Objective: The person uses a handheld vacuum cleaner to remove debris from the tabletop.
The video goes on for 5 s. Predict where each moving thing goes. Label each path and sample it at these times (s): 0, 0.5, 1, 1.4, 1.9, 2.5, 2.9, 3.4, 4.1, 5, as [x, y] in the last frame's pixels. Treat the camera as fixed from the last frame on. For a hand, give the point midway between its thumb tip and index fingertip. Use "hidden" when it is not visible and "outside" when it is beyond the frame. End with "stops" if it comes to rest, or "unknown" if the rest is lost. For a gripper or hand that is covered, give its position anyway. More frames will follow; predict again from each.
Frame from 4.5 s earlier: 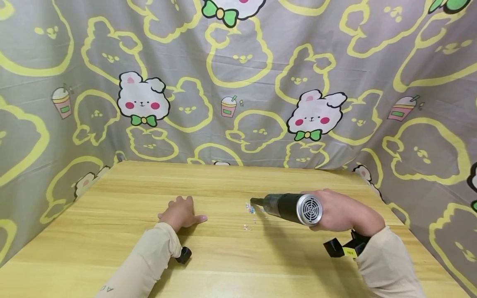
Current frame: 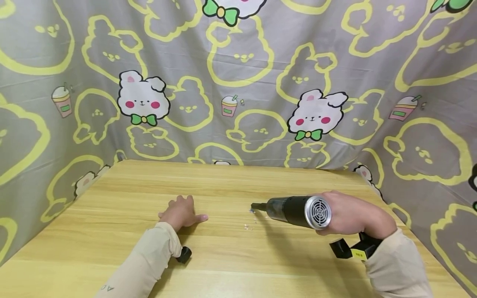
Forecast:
black handheld vacuum cleaner: [297, 210] [297, 211] [297, 211] [298, 212] [297, 210] [297, 205] [299, 203] stops
right hand: [316, 226] [316, 226] [315, 227] [315, 227] [315, 227] [309, 222] [310, 219] [312, 216] [318, 223] [309, 211]

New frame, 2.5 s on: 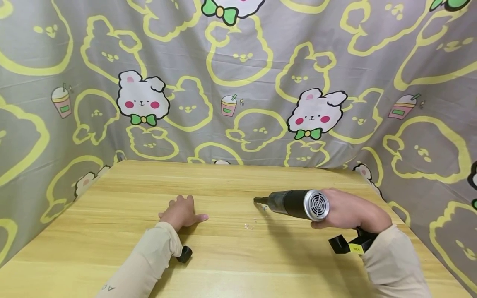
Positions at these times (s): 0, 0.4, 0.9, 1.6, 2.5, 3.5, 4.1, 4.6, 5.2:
black handheld vacuum cleaner: [297, 204] [298, 202] [301, 200] [303, 203] [301, 201] [302, 207] [302, 210] [301, 206] [311, 205]
right hand: [309, 220] [309, 218] [312, 215] [318, 221] [309, 210] [313, 214] [312, 218] [309, 210] [320, 210]

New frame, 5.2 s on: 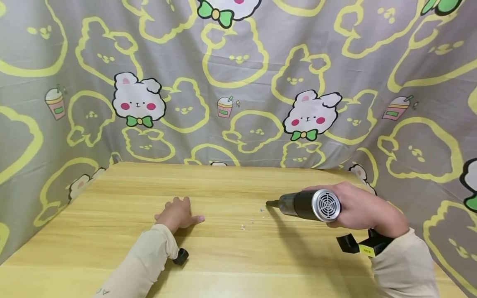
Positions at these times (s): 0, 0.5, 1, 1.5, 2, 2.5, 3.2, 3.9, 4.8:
black handheld vacuum cleaner: [306, 205] [306, 208] [306, 210] [307, 214] [308, 217] [303, 221] [298, 224] [298, 226] [299, 229]
right hand: [316, 210] [314, 215] [314, 216] [316, 221] [315, 224] [307, 226] [302, 227] [301, 231] [300, 234]

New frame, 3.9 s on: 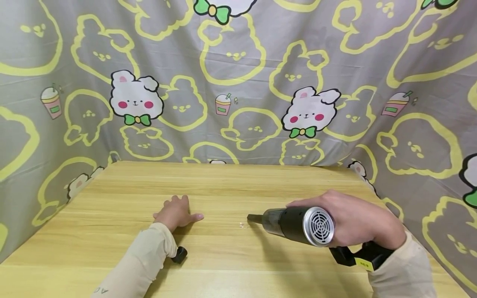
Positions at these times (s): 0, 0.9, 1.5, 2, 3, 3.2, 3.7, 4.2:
black handheld vacuum cleaner: [296, 224] [296, 227] [294, 230] [293, 230] [298, 230] [297, 229] [284, 189] [297, 159]
right hand: [299, 229] [298, 232] [295, 235] [293, 236] [300, 235] [299, 233] [290, 195] [297, 165]

